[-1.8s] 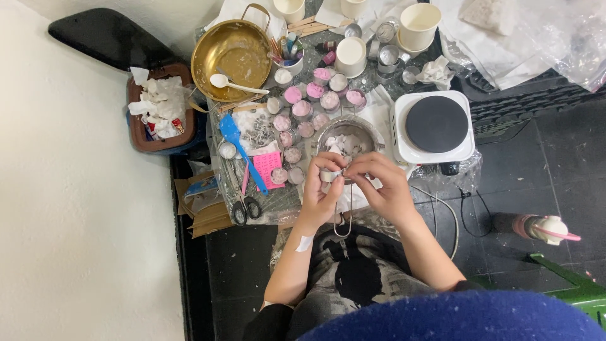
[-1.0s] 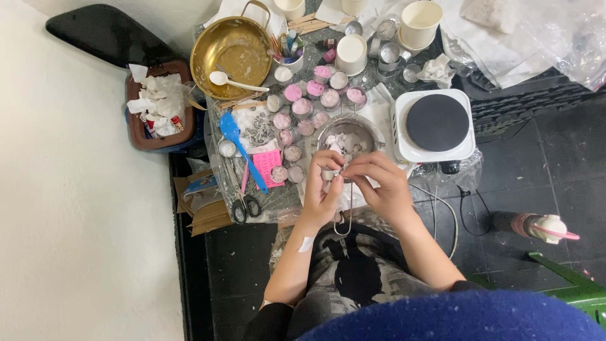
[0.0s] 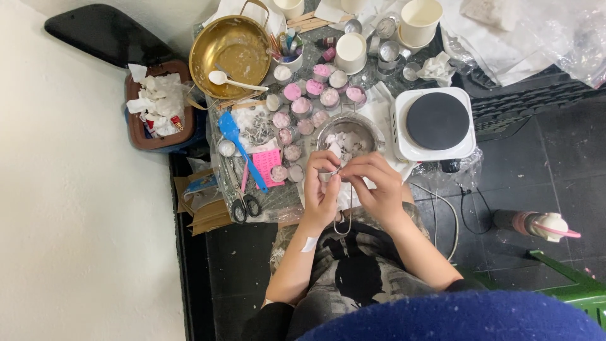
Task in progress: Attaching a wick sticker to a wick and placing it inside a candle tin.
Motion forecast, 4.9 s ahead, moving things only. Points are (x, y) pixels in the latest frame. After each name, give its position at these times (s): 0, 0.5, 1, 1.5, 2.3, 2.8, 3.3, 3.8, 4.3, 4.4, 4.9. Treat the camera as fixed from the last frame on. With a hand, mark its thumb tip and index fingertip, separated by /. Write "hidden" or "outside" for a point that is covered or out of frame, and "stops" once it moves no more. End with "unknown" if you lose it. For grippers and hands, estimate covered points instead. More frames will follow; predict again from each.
small silver candle tin: (327, 175) (324, 177) (324, 178) (325, 178) (328, 176) (321, 155) (325, 165) (319, 163) (319, 164) (319, 164) (321, 169)
thin candle wick: (340, 171) (336, 171) (336, 171) (336, 170) (338, 167) (351, 157) (363, 147) (357, 144) hidden hidden hidden
left hand: (337, 174)/(333, 169) (336, 176)/(328, 170) (339, 175)/(326, 171) (339, 172)/(326, 171) (342, 170)/(328, 172) (316, 165)/(310, 158) (309, 170)/(315, 162) (300, 164)/(314, 145) (302, 164)/(312, 148) (303, 165)/(311, 148) (316, 184)/(316, 156)
right hand: (346, 175)/(345, 170) (342, 177)/(343, 173) (343, 178)/(342, 173) (344, 176)/(342, 170) (344, 170)/(343, 164) (363, 153)/(356, 138) (359, 146)/(366, 152) (357, 147)/(358, 143) (352, 154)/(352, 141) (348, 155)/(350, 138) (359, 157)/(344, 143)

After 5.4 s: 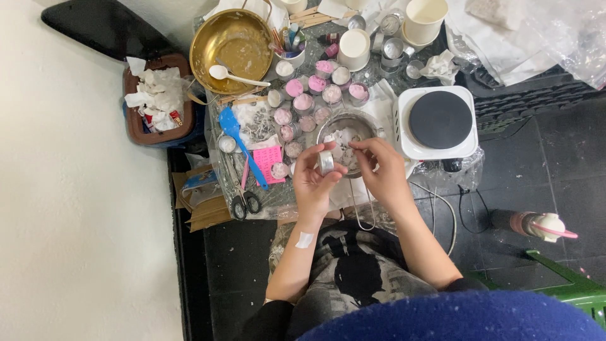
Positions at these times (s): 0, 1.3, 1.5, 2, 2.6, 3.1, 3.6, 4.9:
small silver candle tin: (326, 162) (332, 157) (333, 157) (333, 158) (332, 163) (329, 163) (327, 166) (295, 177)
thin candle wick: (352, 146) (355, 154) (351, 157) (349, 164) (347, 169) (345, 168) (344, 166) (352, 148)
left hand: (339, 174)/(322, 146) (346, 166)/(329, 141) (347, 167)/(331, 141) (348, 169)/(331, 139) (349, 174)/(330, 147) (343, 170)/(328, 146) (345, 168)/(326, 146) (306, 184)/(295, 164)
right hand: (356, 153)/(352, 144) (361, 155)/(361, 148) (358, 161)/(357, 155) (355, 169)/(353, 163) (356, 173)/(354, 169) (351, 173)/(350, 168) (350, 172)/(349, 167) (356, 155)/(356, 149)

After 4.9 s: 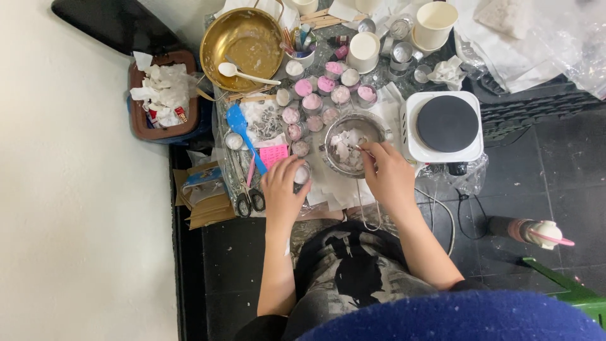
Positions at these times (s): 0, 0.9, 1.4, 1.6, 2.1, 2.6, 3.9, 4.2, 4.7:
silver candle tin with pale pink wax: (289, 166) (289, 166) (291, 167) (292, 167) (293, 167) (313, 156) (341, 155) (341, 156) (344, 152)
thin candle wick: (359, 148) (359, 153) (355, 149) (354, 148) (356, 149) (353, 159) (366, 146) (365, 148) (360, 145)
left hand: (310, 182)/(301, 162) (321, 185)/(309, 164) (307, 179)/(305, 161) (320, 177)/(305, 157) (297, 178)/(287, 150) (304, 164)/(308, 141) (324, 157)/(337, 138) (326, 159)/(337, 140) (325, 154)/(340, 138)
right hand: (363, 155)/(362, 149) (361, 159)/(361, 152) (362, 155)/(358, 149) (362, 156)/(356, 149) (364, 158)/(358, 150) (356, 168)/(351, 156) (365, 152)/(368, 147) (366, 154)/(367, 150) (367, 156)/(362, 144)

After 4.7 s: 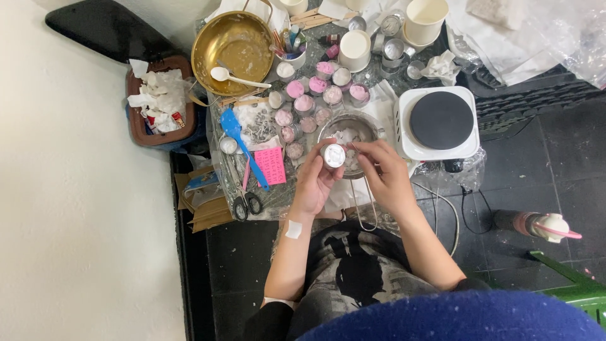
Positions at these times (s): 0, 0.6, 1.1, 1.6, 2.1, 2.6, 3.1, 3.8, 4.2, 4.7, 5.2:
silver candle tin with pale pink wax: (333, 155) (335, 157) (335, 163) (338, 167) (339, 162) (339, 154) (341, 157) (341, 160) stops
thin candle wick: (351, 147) (351, 155) (350, 159) (346, 162) (346, 159) (357, 152) (360, 151) (364, 149) (354, 155) stops
left hand: (317, 157)/(332, 140) (320, 155)/(336, 140) (320, 154)/(345, 152) (324, 155)/(349, 157) (329, 155)/(345, 150) (338, 163)/(333, 136) (341, 169)/(337, 146) (341, 174)/(335, 149) (338, 173)/(333, 154) (339, 174)/(333, 159) (339, 177)/(333, 159)
right hand: (359, 157)/(353, 145) (357, 161)/(358, 154) (358, 163)/(357, 157) (352, 165)/(351, 161) (352, 166)/(350, 159) (358, 157)/(364, 156) (366, 160)/(352, 138) (358, 160)/(362, 156) (361, 163)/(357, 151) (357, 168)/(358, 160) (364, 161)/(355, 144)

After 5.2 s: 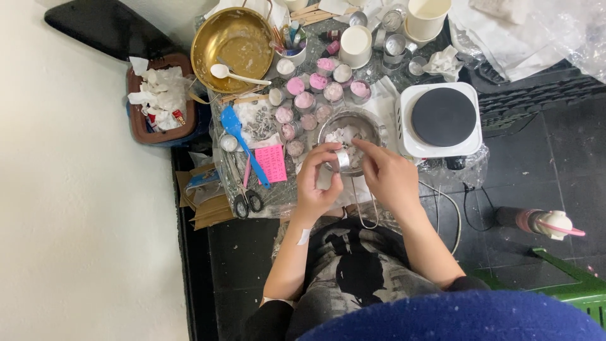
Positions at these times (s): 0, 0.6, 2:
thin candle wick: (354, 154) (357, 149) (348, 182)
left hand: (340, 174)/(334, 156) (338, 173)/(334, 154) (357, 193)/(353, 191)

